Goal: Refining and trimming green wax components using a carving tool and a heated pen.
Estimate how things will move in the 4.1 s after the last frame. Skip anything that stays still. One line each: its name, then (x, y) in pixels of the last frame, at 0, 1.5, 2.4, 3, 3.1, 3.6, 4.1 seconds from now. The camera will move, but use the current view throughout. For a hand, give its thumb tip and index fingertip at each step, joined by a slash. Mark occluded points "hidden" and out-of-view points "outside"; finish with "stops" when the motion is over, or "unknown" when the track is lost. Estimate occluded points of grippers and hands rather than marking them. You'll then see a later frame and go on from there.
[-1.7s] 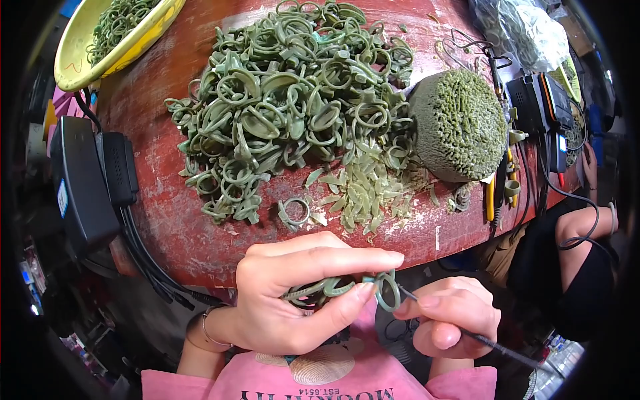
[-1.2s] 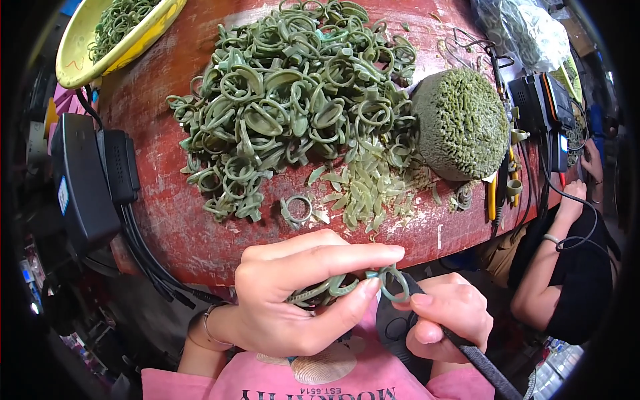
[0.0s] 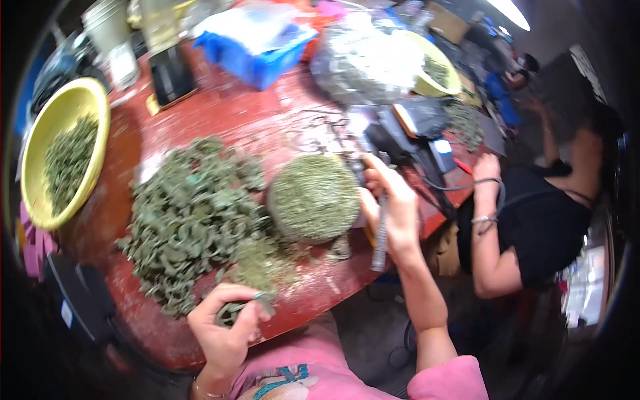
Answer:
flat metal carving knife: (381, 228) (362, 324) stops
heated wax pen: (362, 165) (321, 303) (319, 301) (317, 301) (317, 301) (318, 301) (324, 302)
left hand: (252, 305)/(252, 297) (260, 303)/(261, 288) unknown
right hand: (359, 192)/(369, 155) (326, 329)/(344, 301) (325, 327)/(344, 301) (324, 326)/(341, 300) (324, 325)/(341, 300) (323, 325)/(341, 300) (329, 329)/(346, 299)

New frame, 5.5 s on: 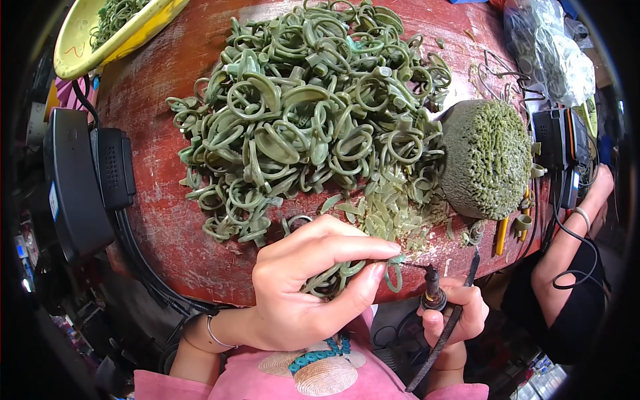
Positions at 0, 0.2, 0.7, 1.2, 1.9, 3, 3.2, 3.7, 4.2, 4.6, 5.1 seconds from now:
bunch of green wax rings: (338, 276) (338, 276) (340, 275) (337, 274) (336, 274) (331, 269) (330, 268) (332, 276) (334, 312) (318, 295) (163, 352)
flat metal carving knife: (448, 326) (448, 326) (443, 328) (443, 328) (445, 328) (441, 325) (440, 324) (463, 320) (514, 296) (533, 192) (541, 261)
heated wax pen: (432, 291) (432, 291) (432, 298) (428, 295) (428, 297) (427, 289) (425, 288) (461, 276) (523, 221) (525, 133) (539, 171)
left hand: (369, 271)/(389, 247) (372, 272)/(388, 247) (372, 269)/(388, 245) (369, 269)/(383, 244) (372, 269)/(384, 243) (368, 265)/(374, 248) (368, 265)/(374, 248) (371, 271)/(383, 253) (371, 291)/(392, 285) (363, 301)/(373, 280) (190, 367)/(211, 337)
right hand: (405, 318)/(440, 291) (407, 318)/(441, 291) (402, 328)/(436, 296) (401, 323)/(434, 296) (406, 327)/(435, 296) (401, 314)/(435, 294) (400, 313)/(435, 294) (446, 305)/(460, 285) (520, 242)/(520, 244) (528, 137)/(533, 144) (559, 161)/(549, 159)

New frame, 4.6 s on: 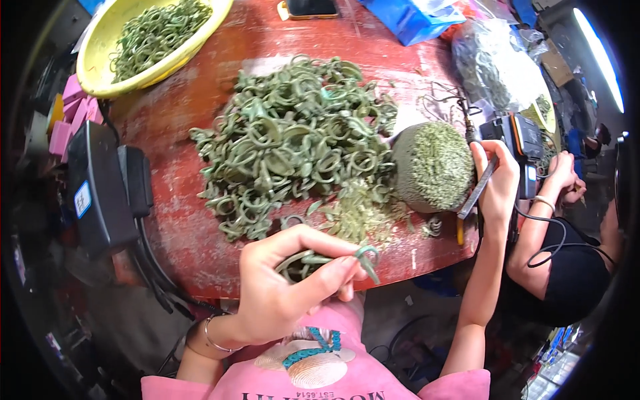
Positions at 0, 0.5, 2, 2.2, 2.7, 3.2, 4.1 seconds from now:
bunch of green wax rings: (312, 264) (204, 296) hidden hidden hidden hidden hidden
flat metal carving knife: (480, 186) (481, 224) (414, 181) stops
heated wax pen: (472, 142) (473, 161) stops
left hand: (344, 263)/(350, 251) (237, 284)/(247, 271) unknown
right hand: (475, 145)/(481, 150) (495, 156)/(488, 157) unknown

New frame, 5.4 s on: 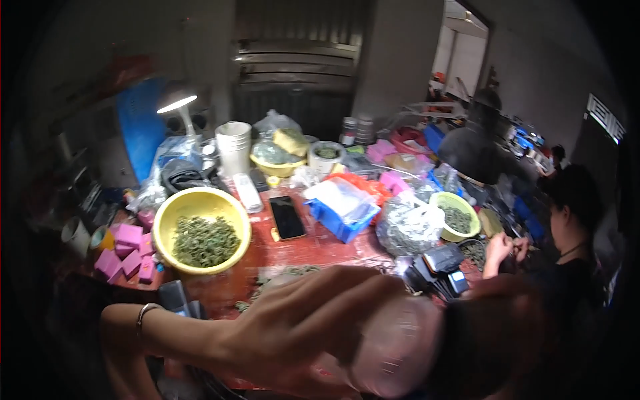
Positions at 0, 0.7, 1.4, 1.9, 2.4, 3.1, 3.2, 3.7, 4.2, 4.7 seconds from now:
flat metal carving knife: (364, 311) (364, 311) (364, 311) (364, 311) (364, 311) (364, 311) (365, 306) (365, 357) (371, 363) (341, 344)
clear water bottle: (380, 335) (324, 297) (274, 162) (284, 166) (283, 171) (283, 171) (283, 171) (283, 171) hidden hidden
metal bottle lid: (470, 345) (376, 289) (268, 133) (284, 143) (283, 149) (283, 149) (283, 149) hidden hidden hidden
single green wax ring: (295, 348) (295, 348) (295, 348) (295, 348) (295, 348) (295, 348) (295, 348) (295, 343) (320, 353) (319, 353)
left hand: (368, 389)/(389, 289) (342, 296)/(342, 259) (285, 150)/(261, 138) (293, 164)/(270, 152) (342, 363)/(370, 335) outside outside (296, 347)/(293, 337) (313, 360)/(307, 352) (312, 358)/(310, 347)
right hand: (432, 372)/(453, 303) (350, 311)/(366, 290) (395, 331)/(393, 328) (388, 332)/(387, 328) (350, 377)/(348, 369) (379, 330)/(364, 317) (372, 326)/(363, 318) (384, 345)/(385, 347) (364, 363)/(360, 352) (344, 359)/(342, 350)

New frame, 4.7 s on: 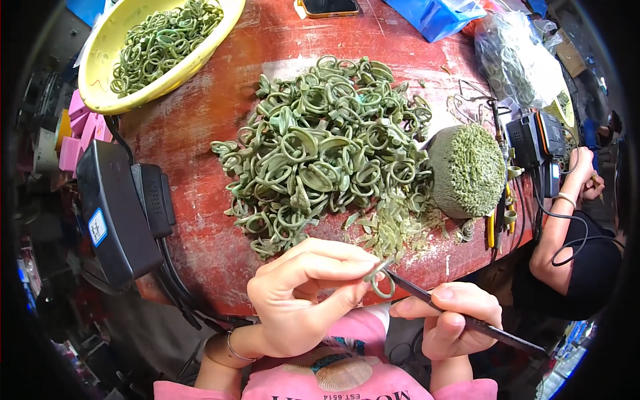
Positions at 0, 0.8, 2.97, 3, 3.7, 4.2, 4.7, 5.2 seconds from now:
flat metal carving knife: (462, 316) (445, 307) (483, 263) (483, 263) (479, 288) (476, 285) (475, 280) (479, 285)
single green wax ring: (381, 279) (374, 265) (399, 278) (399, 278) (397, 272) (400, 275) (402, 273) (404, 267)
left hand: (362, 284)/(365, 267) (356, 273)/(349, 255) (383, 275)/(396, 255) (383, 275)/(396, 255) (385, 267)/(394, 255) (390, 269)/(395, 256) (389, 266)/(395, 253) (386, 272)/(392, 235)
right hand: (436, 321)/(435, 293) (421, 326)/(434, 294) (491, 270)/(463, 263) (490, 272)/(464, 264) (474, 288)/(449, 277) (478, 282)/(463, 278) (495, 286)/(465, 268) (494, 293)/(471, 271)

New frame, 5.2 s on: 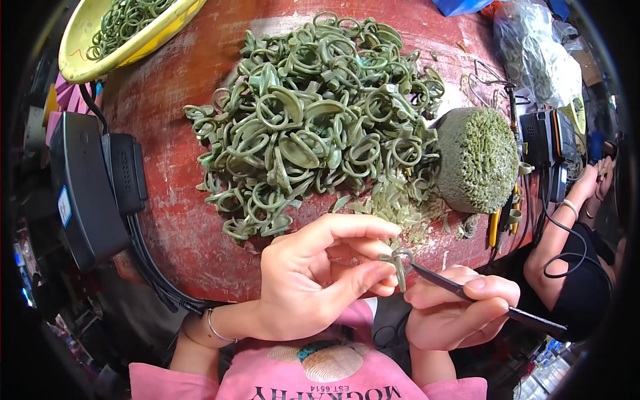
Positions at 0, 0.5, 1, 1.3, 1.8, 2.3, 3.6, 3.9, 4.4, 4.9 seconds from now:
flat metal carving knife: (484, 302) (517, 210) (522, 261) (476, 283) (487, 277) (453, 300) (452, 299) (453, 299) (454, 298) (461, 304)
heated wax pen: (515, 125) (514, 148) (535, 209) (488, 226) (494, 226) (437, 273) (431, 271) (433, 270) (433, 269) (457, 275)
single green wax ring: (399, 266) (378, 258) (389, 251) (393, 253) (393, 251) (395, 254) (394, 255) (396, 255) (395, 254) (402, 256)
left hand: (378, 269)/(388, 227) (368, 255)/(374, 229) (377, 246)/(383, 228) (380, 247)/(386, 229) (380, 250)/(393, 229) (377, 249)/(395, 229) (375, 248)/(391, 231) (373, 249)/(392, 231) (375, 247)/(393, 228) (374, 255)/(393, 235)
right hand: (497, 308)/(474, 278) (515, 176)/(525, 161) (505, 230)/(519, 207) (456, 247)/(482, 243) (469, 246)/(481, 247) (405, 302)/(432, 275) (403, 303)/(431, 275) (404, 302)/(431, 275) (405, 304)/(431, 276) (429, 305)/(438, 277)

